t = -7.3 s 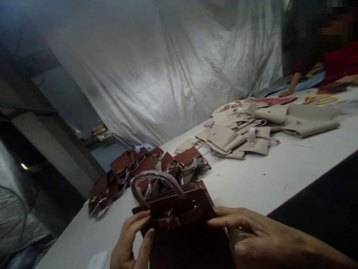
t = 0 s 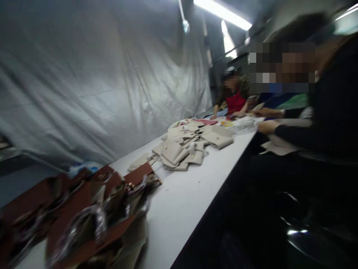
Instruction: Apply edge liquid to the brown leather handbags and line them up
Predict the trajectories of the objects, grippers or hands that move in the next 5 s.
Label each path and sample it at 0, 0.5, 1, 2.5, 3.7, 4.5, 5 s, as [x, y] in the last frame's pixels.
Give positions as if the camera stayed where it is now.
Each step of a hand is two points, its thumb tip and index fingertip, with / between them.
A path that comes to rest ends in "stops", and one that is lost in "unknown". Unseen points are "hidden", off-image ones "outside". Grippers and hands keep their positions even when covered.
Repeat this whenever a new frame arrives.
squeeze bottle with green nozzle: hidden hidden outside [193, 230] [167, 231] [171, 241] [173, 249]

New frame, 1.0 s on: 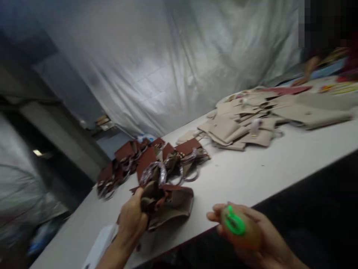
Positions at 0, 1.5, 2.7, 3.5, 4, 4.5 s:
brown leather handbag: hidden [168, 259] hidden hidden outside outside
squeeze bottle with green nozzle: [244, 232] [237, 204] [209, 198] [213, 207] [216, 213] [221, 227]
right hand: [207, 213]/[202, 218] [231, 192]/[229, 189] [207, 196]/[207, 194] unknown

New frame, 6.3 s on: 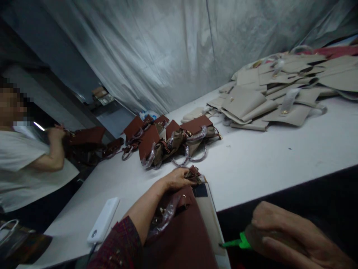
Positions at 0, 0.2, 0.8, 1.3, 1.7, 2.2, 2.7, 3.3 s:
brown leather handbag: [187, 228] [184, 212] [172, 192] [185, 200] [184, 194] [181, 183] [182, 181] [184, 188]
squeeze bottle with green nozzle: hidden hidden hidden [282, 201] [243, 177] [237, 172] [236, 168] [240, 176]
left hand: [197, 185]/[199, 179] [195, 187]/[197, 178] [166, 151]/[160, 143] [184, 182]/[184, 183] [188, 175]/[186, 178] [185, 159]/[182, 161] [184, 158]/[182, 160] [183, 167]/[184, 169]

